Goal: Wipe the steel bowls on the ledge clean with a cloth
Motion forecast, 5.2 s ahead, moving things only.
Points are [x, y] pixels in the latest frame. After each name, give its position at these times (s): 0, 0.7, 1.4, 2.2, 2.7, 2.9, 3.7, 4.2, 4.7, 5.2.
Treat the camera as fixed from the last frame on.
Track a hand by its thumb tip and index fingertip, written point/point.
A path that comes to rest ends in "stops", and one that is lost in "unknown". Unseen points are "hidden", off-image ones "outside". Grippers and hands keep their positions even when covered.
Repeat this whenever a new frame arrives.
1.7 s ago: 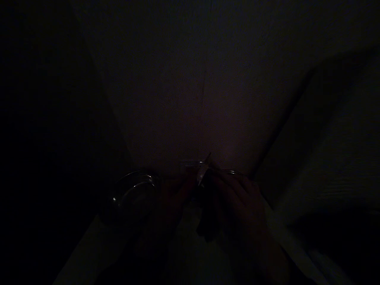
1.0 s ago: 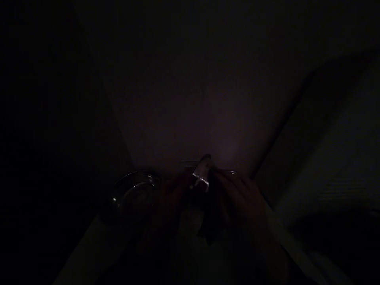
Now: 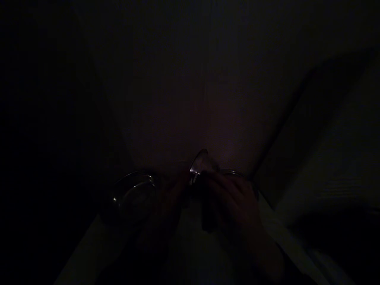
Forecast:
small steel bowl: [202, 174] [204, 178] [205, 179] [210, 187] [210, 186] [211, 186] [208, 185] [208, 190] [207, 191] [206, 195]
dark cloth: [211, 202] [215, 205] [212, 206] [216, 212] [216, 210] [216, 213] [215, 210] [216, 214] [214, 214] [217, 215]
left hand: [188, 170]/[193, 174] [192, 172]/[197, 179] [196, 177]/[200, 183] [201, 182]/[206, 185] [202, 179]/[206, 185] [202, 180]/[206, 185] [203, 177]/[207, 186] [202, 176]/[208, 191] [200, 179]/[205, 185] [199, 180]/[205, 187]
right hand: [213, 192]/[206, 179] [221, 184]/[213, 171] [211, 195]/[202, 181] [218, 190]/[209, 177] [215, 193]/[205, 181] [215, 192]/[206, 180] [214, 194]/[204, 181] [218, 188]/[210, 176] [217, 187]/[209, 176] [220, 185]/[210, 175]

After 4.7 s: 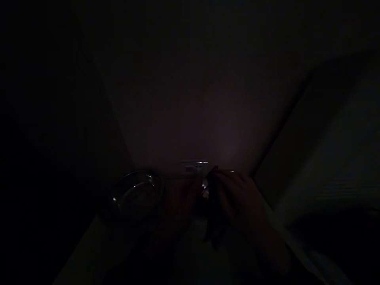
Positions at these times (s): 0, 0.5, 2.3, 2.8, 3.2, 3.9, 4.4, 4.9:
small steel bowl: [208, 190] [207, 194] hidden [207, 184] [208, 186] [208, 182] [209, 184] [210, 187]
right hand: [218, 186]/[210, 175] [221, 184]/[211, 174] [210, 196]/[201, 183] [217, 188]/[209, 176] [220, 186]/[212, 174] [210, 203]/[201, 191] [214, 197]/[205, 184] [215, 195]/[206, 182]

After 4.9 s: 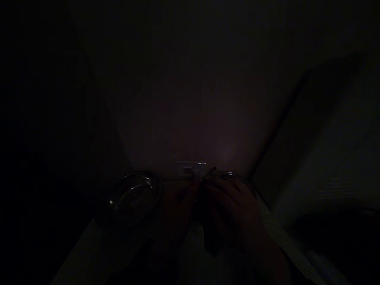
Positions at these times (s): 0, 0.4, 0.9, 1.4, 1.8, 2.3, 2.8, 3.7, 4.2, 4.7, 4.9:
dark cloth: [211, 222] [211, 214] [210, 213] [209, 218] [211, 217] [212, 220] [217, 219] [215, 217] [214, 216] [210, 218] [214, 221]
left hand: [201, 181]/[202, 191] [199, 177]/[201, 185] [195, 176]/[200, 185] [195, 178]/[199, 189] [194, 176]/[198, 189] [190, 171]/[196, 187] unknown
right hand: [212, 197]/[203, 184] [209, 200]/[200, 187] [210, 197]/[200, 185] [212, 195]/[204, 183] [212, 194]/[202, 183] [212, 194]/[203, 182] [215, 190]/[206, 179] [215, 189]/[207, 177] [213, 195]/[203, 182] [209, 200]/[200, 187] [215, 190]/[207, 179]

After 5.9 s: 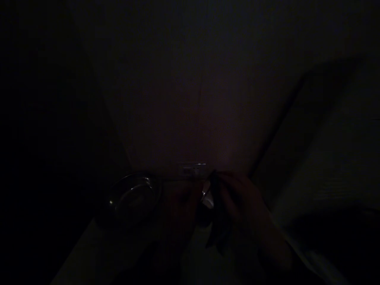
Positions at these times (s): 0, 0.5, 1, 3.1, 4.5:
small steel bowl: [208, 196] [208, 193] [207, 187] hidden [205, 190]
dark cloth: [220, 217] [218, 217] [215, 213] [212, 207] [213, 215]
left hand: [202, 182]/[205, 194] [200, 180]/[204, 190] [199, 177]/[204, 184] unknown
right hand: [220, 185]/[212, 176] [218, 187]/[210, 177] [215, 192]/[205, 177] [215, 195]/[207, 179] [209, 203]/[202, 188]

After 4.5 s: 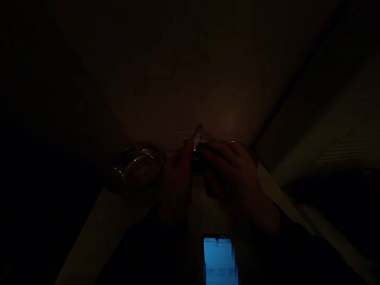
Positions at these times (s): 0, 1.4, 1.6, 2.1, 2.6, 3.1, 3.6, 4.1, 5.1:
right hand: [207, 162]/[199, 148] [214, 154]/[206, 139] [209, 160]/[200, 145] [208, 162]/[200, 147] [208, 161]/[201, 146] [207, 163]/[200, 146] [208, 163]/[201, 146] [205, 167]/[197, 153] [211, 159]/[204, 145]

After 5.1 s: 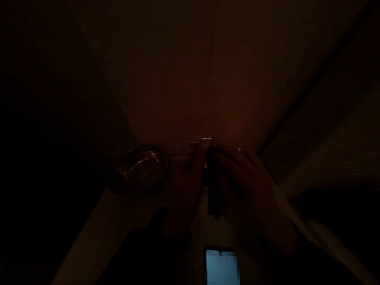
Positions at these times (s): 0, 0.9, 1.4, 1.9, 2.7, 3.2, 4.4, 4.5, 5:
small steel bowl: [213, 161] [211, 159] [212, 159] [215, 161] [216, 166] [214, 166] [211, 152] [213, 152] [213, 155]
dark cloth: [216, 187] [212, 189] [213, 190] [216, 189] [225, 190] [224, 189] [218, 182] [222, 184] [224, 182]
left hand: [203, 146]/[211, 160] [195, 146]/[207, 153] [197, 147]/[206, 154] [201, 148]/[209, 154] [205, 147]/[214, 160] [202, 147]/[211, 159] [197, 141]/[204, 152] [201, 140]/[207, 152] [204, 142]/[210, 152]
right hand: [216, 171]/[209, 155] [207, 179]/[200, 165] [209, 176]/[202, 162] [214, 174]/[207, 158] [228, 159]/[220, 147] [225, 162]/[216, 148] [218, 172]/[209, 158] [221, 168]/[213, 154] [226, 165]/[217, 151]

